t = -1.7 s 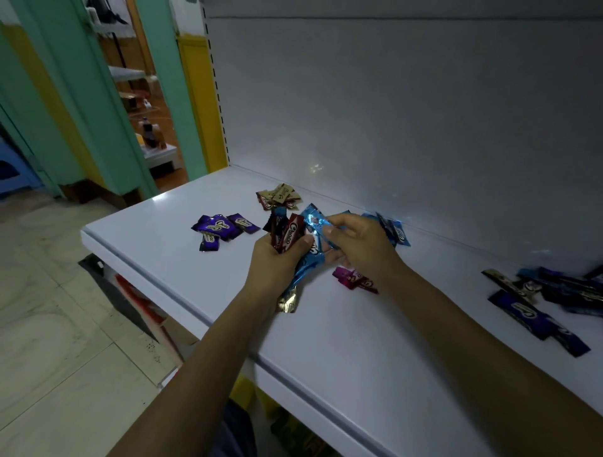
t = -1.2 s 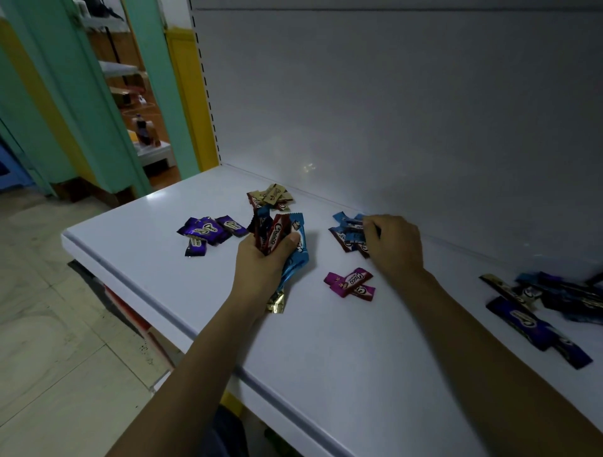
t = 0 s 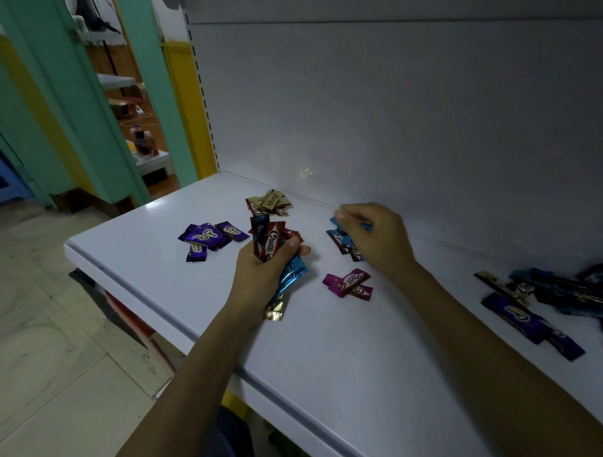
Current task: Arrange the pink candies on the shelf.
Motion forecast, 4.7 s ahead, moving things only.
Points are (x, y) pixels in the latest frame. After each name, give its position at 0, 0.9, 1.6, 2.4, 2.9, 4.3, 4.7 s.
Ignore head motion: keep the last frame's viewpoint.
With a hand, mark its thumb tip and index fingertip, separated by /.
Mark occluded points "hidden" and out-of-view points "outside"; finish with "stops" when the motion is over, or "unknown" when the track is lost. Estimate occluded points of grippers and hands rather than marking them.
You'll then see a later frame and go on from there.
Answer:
bunch of mostly blue candies: (279, 263) (264, 260) (240, 263) (281, 264) (292, 270) (273, 279) (277, 279)
red Choco candy: (273, 240) (293, 227) (284, 256) hidden hidden (302, 262) (302, 262)
light blue candy: hidden (268, 228) (242, 234) (367, 211) hidden hidden hidden
blue and brown Choco candy: hidden (252, 241) (224, 244) (271, 238) (280, 245) (296, 234) (381, 227)
left hand: (293, 238)/(297, 233) (282, 244)/(277, 232) (252, 240)/(246, 234) (298, 240)/(303, 243) (312, 245)/(313, 249) (298, 252)/(293, 250) (296, 251)/(295, 259)
right hand: (336, 213)/(341, 204) (306, 219)/(301, 213) (291, 240)/(298, 235) (374, 209)/(373, 208) (370, 221)/(374, 229) (298, 226)/(294, 232) (369, 221)/(367, 212)

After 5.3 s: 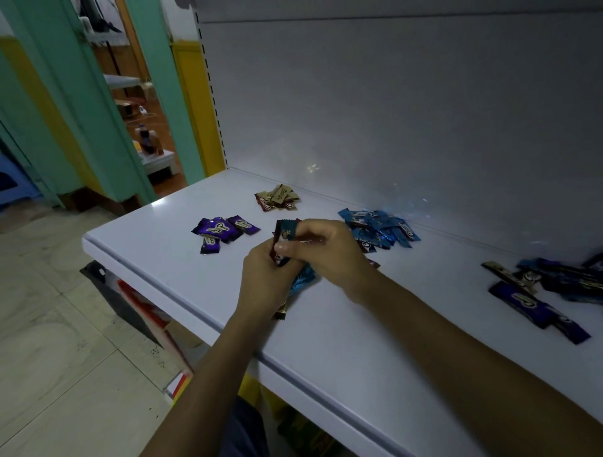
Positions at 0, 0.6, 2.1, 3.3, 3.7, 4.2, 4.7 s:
bunch of mostly blue candies: (294, 270) (295, 274) (296, 271) (288, 271) (288, 273) (275, 271) (245, 266)
blue and brown Choco candy: (284, 240) (383, 228) hidden hidden hidden hidden hidden
light blue candy: hidden hidden (301, 246) (295, 231) (377, 195) hidden hidden
gold candy: hidden hidden (282, 246) (273, 251) (274, 251) (253, 244) (249, 206)
blue and brown Choco candy: hidden hidden hidden hidden (292, 285) (280, 277) (248, 265)
left hand: (300, 248)/(304, 242) (307, 242)/(305, 244) (296, 245)/(304, 234) (293, 242)/(301, 238) (277, 243)/(292, 227) (262, 235)/(271, 216) (208, 225)/(244, 218)
right hand: (279, 246)/(279, 241) (387, 232)/(380, 212) (303, 242)/(306, 234) (289, 223)/(290, 230) (382, 192)/(378, 193) (261, 248)/(271, 246) (259, 215)/(263, 216)

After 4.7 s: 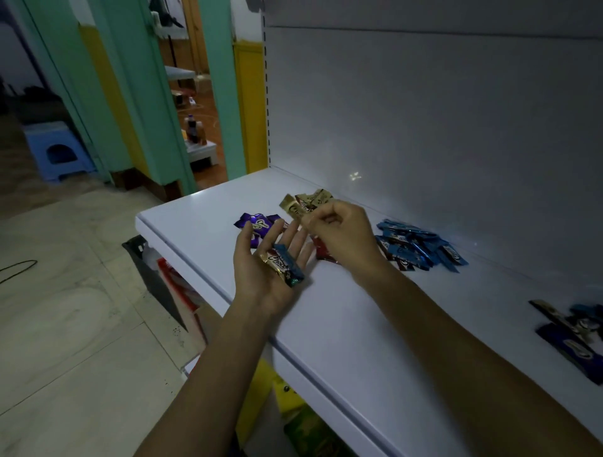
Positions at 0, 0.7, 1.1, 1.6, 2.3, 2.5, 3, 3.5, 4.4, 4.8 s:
gold candy: (295, 208) (310, 198) hidden hidden hidden hidden hidden hidden hidden hidden
blue and brown Choco candy: (285, 265) (283, 266) (278, 263) (327, 223) (414, 238) hidden hidden hidden hidden hidden
gold candy: hidden (281, 276) (271, 265) (317, 240) (332, 254) (331, 249) (326, 182) (314, 197) hidden hidden
left hand: (254, 221)/(287, 219) (269, 247)/(290, 228) (267, 244)/(287, 227) (316, 247)/(326, 235) (327, 255)/(338, 250) (329, 255)/(339, 246) (359, 261)/(319, 224) (369, 271)/(324, 227) (582, 378)/(544, 290) outside
right hand: (303, 219)/(308, 220) (321, 195)/(318, 199) (269, 274)/(273, 258) (321, 237)/(319, 227) (415, 236)/(412, 246) (344, 238)/(343, 243) (334, 181)/(329, 180) (322, 190)/(319, 195) (575, 316)/(574, 300) outside

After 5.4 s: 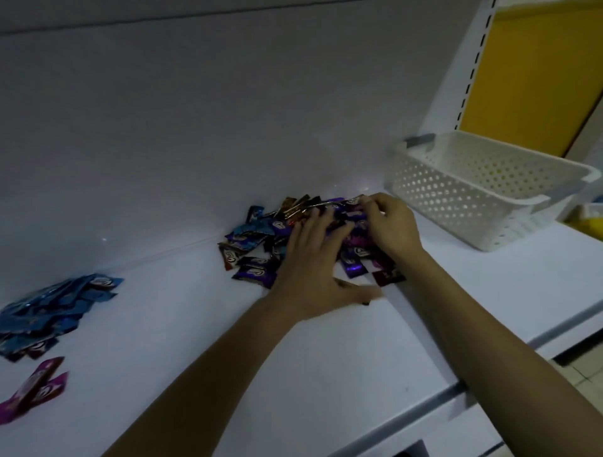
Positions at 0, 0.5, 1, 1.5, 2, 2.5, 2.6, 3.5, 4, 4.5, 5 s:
bunch of mixed-color candies: hidden hidden hidden hidden (308, 211) (262, 189) (246, 186) outside outside outside outside
purple Choco candy: hidden hidden hidden hidden hidden (273, 155) (246, 151) outside outside outside outside
gold candy: hidden hidden hidden hidden hidden hidden (260, 163) outside outside outside outside
pink Choco candy: hidden hidden hidden hidden hidden (251, 158) (220, 155) outside outside outside outside
red Choco candy: hidden hidden hidden hidden hidden (272, 191) (258, 186) outside outside outside outside
left hand: (380, 288)/(353, 218) (376, 267)/(358, 219) (351, 240)/(330, 203) (352, 254)/(336, 212) (311, 198)/(311, 190) (257, 173)/(258, 182) (236, 169)/(241, 170) outside outside outside outside
right hand: (367, 195)/(357, 206) (356, 193)/(339, 204) (349, 205)/(346, 227) (351, 208)/(344, 223) (342, 204)/(334, 201) (305, 190)/(299, 185) (291, 180)/(280, 182) outside outside outside outside

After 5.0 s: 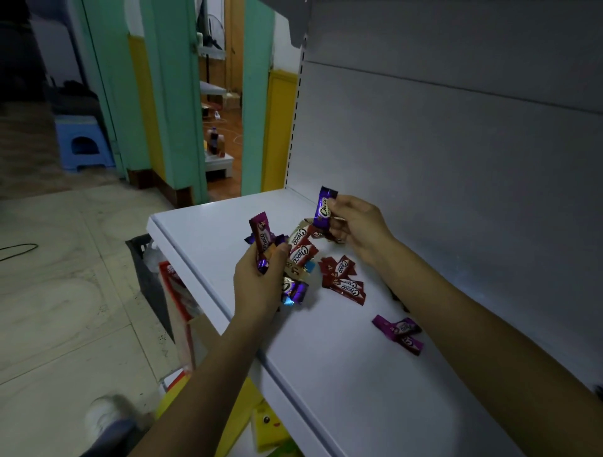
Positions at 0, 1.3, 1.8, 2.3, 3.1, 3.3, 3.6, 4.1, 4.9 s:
bunch of mixed-color candies: (287, 262) (290, 267) (293, 270) (297, 278) (304, 289) (303, 288) (302, 289) (297, 283) (299, 280)
purple Choco candy: (325, 208) (241, 250) stops
gold candy: (301, 235) (346, 203) hidden hidden hidden hidden hidden hidden hidden
pink Choco candy: (262, 233) (269, 232) (275, 233) (332, 233) (405, 351) (403, 353) (402, 367) stops
red Choco candy: (302, 253) (303, 255) (308, 260) (315, 272) (325, 288) (324, 288) (324, 287) (321, 273) (344, 273)
left hand: (281, 242)/(285, 238) (284, 244)/(285, 240) (292, 246)/(292, 243) (303, 255)/(302, 256) (317, 268)/(313, 269) (316, 267)/(311, 268) (316, 266)/(310, 266) (307, 256)/(307, 258) (304, 255)/(303, 249)
right hand: (329, 202)/(327, 200) (352, 199)/(348, 206) (312, 208)/(309, 219) (337, 237)/(334, 234) (404, 343)/(400, 316) (398, 345)/(387, 322) (397, 351)/(386, 329) (326, 275)/(332, 256) (336, 242)/(336, 249)

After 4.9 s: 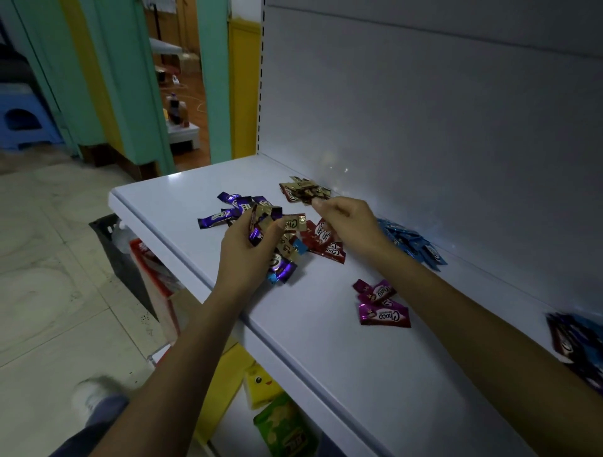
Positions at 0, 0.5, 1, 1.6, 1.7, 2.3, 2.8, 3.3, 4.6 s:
bunch of mixed-color candies: (278, 243) (273, 240) (267, 234) (266, 239) (267, 239) (269, 237) (266, 233) (268, 235) (262, 233)
gold candy: (293, 224) (315, 187) (300, 183) hidden hidden hidden hidden hidden hidden
gold candy: (285, 245) (282, 241) (274, 230) (261, 212) (272, 205) (314, 170) hidden hidden hidden
gold candy: hidden hidden hidden hidden hidden (280, 225) (277, 222) (291, 216) (282, 183)
left hand: (281, 217)/(279, 211) (274, 212)/(272, 209) (257, 201)/(262, 203) (282, 214)/(270, 208) (277, 217)/(268, 208) (271, 215)/(259, 205) (264, 207)/(255, 199) (269, 214)/(259, 204) (260, 205)/(257, 202)
right hand: (313, 202)/(313, 210) (326, 189)/(326, 181) (305, 179)/(305, 188) (276, 229)/(274, 221) (280, 222)/(279, 217) (326, 173)/(319, 174) (284, 175)/(284, 188) (303, 210)/(299, 210) (272, 206)/(264, 209)

